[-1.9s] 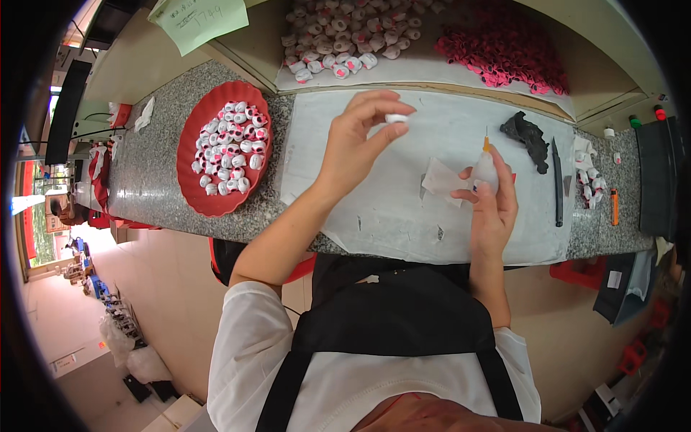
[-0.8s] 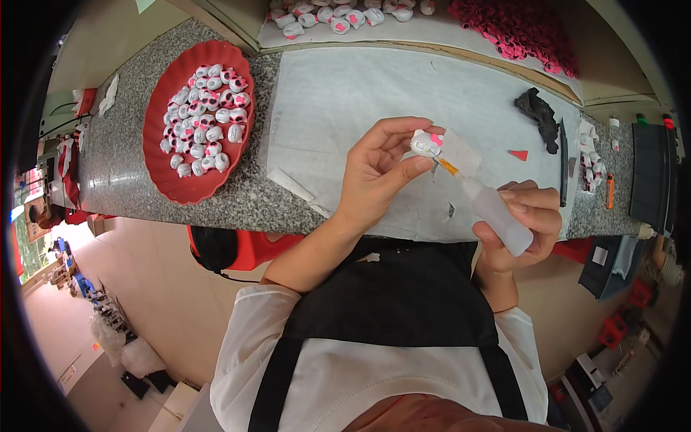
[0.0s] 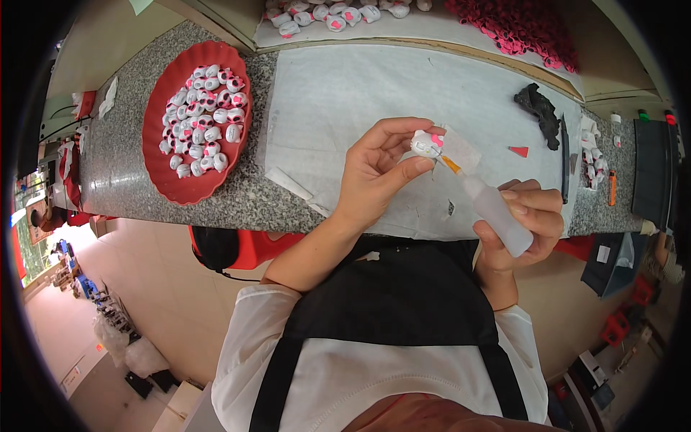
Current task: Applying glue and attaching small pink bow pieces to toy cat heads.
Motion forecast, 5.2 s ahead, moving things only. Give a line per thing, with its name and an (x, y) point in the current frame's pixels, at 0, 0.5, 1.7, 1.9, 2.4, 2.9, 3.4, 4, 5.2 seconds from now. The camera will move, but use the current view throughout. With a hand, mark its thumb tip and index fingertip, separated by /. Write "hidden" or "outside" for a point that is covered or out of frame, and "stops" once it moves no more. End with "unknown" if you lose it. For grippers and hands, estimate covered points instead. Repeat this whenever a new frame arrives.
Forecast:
translucent glue bottle with orange nozzle: (498, 214) (491, 216) (470, 25) (488, 28) (500, 163) (484, 165) (487, 163) (483, 172) (479, 167)
white toy cat head: (426, 144) (428, 147) (399, 120) (395, 121) (417, 133) (433, 149) (435, 154) (443, 167) (441, 158)
small pink and black plastic piece: hidden hidden hidden hidden (461, 151) (435, 165) (437, 163) (446, 175) (444, 168)
left hand: (430, 165)/(429, 124) (433, 167)/(432, 133) (407, 138)/(393, 101) (403, 139)/(389, 104) (423, 151)/(413, 115) (426, 160)/(435, 136) (435, 169)/(439, 139) (432, 177)/(442, 154) (435, 167)/(443, 147)
right hand: (463, 225)/(516, 207) (460, 231)/(510, 207) (476, 29)/(469, 13) (483, 32)/(479, 17) (467, 157)/(472, 149) (451, 171)/(457, 164) (448, 168)/(459, 153) (444, 181)/(449, 154) (451, 169)/(451, 146)

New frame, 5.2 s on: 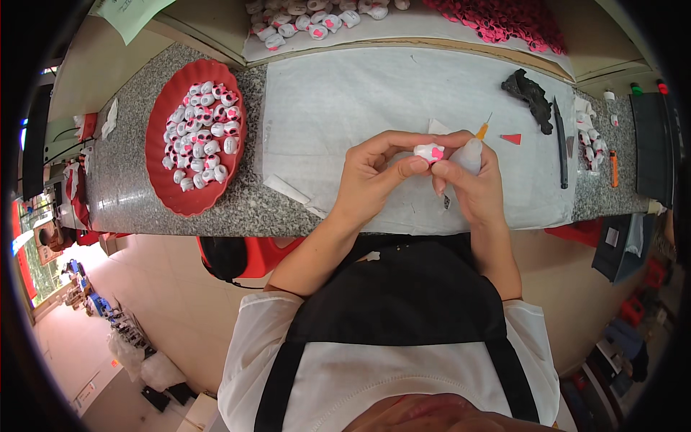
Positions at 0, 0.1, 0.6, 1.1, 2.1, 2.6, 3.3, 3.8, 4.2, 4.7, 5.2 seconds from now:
translucent glue bottle with orange nozzle: (468, 158) (491, 146) (483, 160) (470, 159) (485, 152) (490, 149) (512, 169) (481, 197) (480, 199) (478, 195) (472, 197)
white toy cat head: (429, 152) (397, 123) (397, 129) (407, 129) hidden hidden hidden hidden hidden hidden hidden
white toy cat head: (402, 3) (402, 3) (402, 3) (402, 3) (402, 3) (409, 11) (401, 130) (404, 136) (405, 135) (407, 136) (410, 141)
small pink and black plastic piece: (432, 162) (401, 130) (403, 135) (411, 136) hidden hidden hidden hidden hidden hidden hidden
folded white tissue: (438, 127) (438, 127) (437, 140) (429, 139) (460, 121) stops
left hand: (422, 162)/(429, 142) (400, 139)/(403, 117) (391, 138)/(391, 110) (399, 136)/(401, 112) (297, 62)/(285, 27) (412, 23)/(414, 8) (403, 147)/(396, 108) (407, 155)/(399, 110) (406, 154)/(399, 110) (409, 155)/(403, 112) (412, 160)/(410, 119)
right hand: (439, 163)/(438, 140) (456, 151)/(457, 128) (446, 147)/(450, 136) (442, 149)/(448, 129) (458, 150)/(466, 125) (482, 155)/(491, 129) (500, 175)/(524, 155) (446, 214)/(495, 186) (446, 213)/(493, 188) (444, 211)/(493, 187) (440, 217)/(487, 185)

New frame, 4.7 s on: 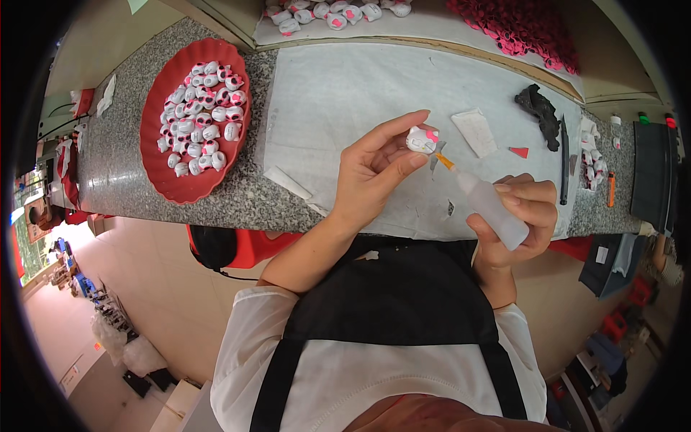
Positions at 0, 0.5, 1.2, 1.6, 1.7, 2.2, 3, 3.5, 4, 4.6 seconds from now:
translucent glue bottle with orange nozzle: (491, 208) (486, 209) (509, 111) (480, 37) (482, 53) (491, 149) (478, 166) (470, 168) stops
white toy cat head: (422, 139) (424, 145) (396, 126) (398, 126) (399, 128) (409, 129) (432, 152) (438, 164) (440, 173) (442, 164)
small pink and black plastic piece: hidden hidden hidden hidden (469, 40) (448, 138) (432, 162) (439, 172) (442, 179) (444, 172)
left hand: (423, 159)/(421, 114) (424, 164)/(427, 122) (403, 147)/(395, 102) (405, 145)/(395, 102) (404, 145)/(395, 102) (416, 148)/(409, 106) (431, 170)/(439, 137) (433, 178)/(444, 151) (431, 181)/(442, 165) (437, 176)/(452, 150)
right hand: (456, 220)/(508, 202) (452, 226)/(502, 200) (495, 115)/(512, 98) (483, 45)/(485, 31) (481, 56)/(485, 43) (457, 147)/(459, 142) (442, 167)/(451, 161) (437, 180)/(439, 148) (438, 186)/(440, 158) (442, 179)/(444, 152)

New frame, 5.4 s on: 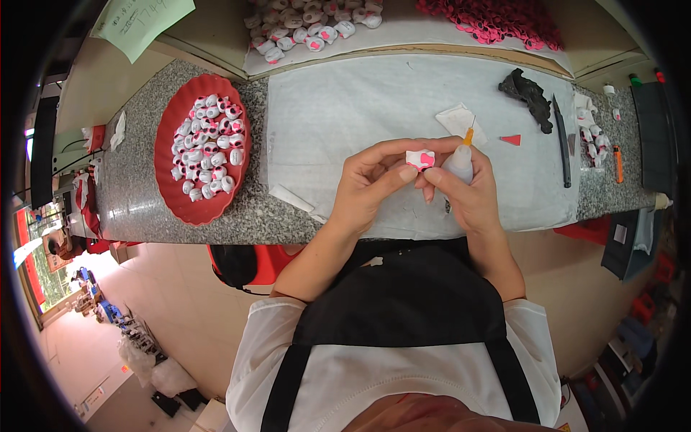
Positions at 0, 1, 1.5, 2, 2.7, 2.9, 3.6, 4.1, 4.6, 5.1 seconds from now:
translucent glue bottle with orange nozzle: (459, 164) (494, 152) (449, 174) (454, 161) (458, 163) (457, 161) (468, 148) (436, 186) (516, 154) (512, 161)
white toy cat head: (420, 159) (406, 144) (401, 143) (414, 149) (414, 157) (415, 153) (391, 150) (388, 150) (391, 145) (487, 317)
small pink and black plastic piece: (424, 167) (411, 151) (415, 154) (419, 157) (417, 165) (418, 162) hidden hidden hidden hidden
folded white tissue: (459, 122) (448, 138) (413, 135) (466, 129) (466, 129) (466, 129) (453, 152) (408, 151) (475, 146) (461, 156)
left hand: (413, 172)/(423, 147) (399, 156)/(401, 127) (403, 157)/(401, 127) (407, 158)/(416, 134) (405, 164)/(414, 140) (406, 164)/(413, 138) (399, 161)/(395, 141) (399, 160)/(392, 138) (399, 153)/(394, 133) (480, 343)/(487, 334)
right hand: (430, 172)/(426, 149) (454, 146)/(460, 135) (436, 150)/(435, 141) (425, 165)/(429, 136) (424, 170)/(422, 144) (425, 166)/(420, 142) (464, 149)/(466, 139) (412, 167)/(414, 157) (486, 142)/(488, 136) (495, 148)/(499, 142)

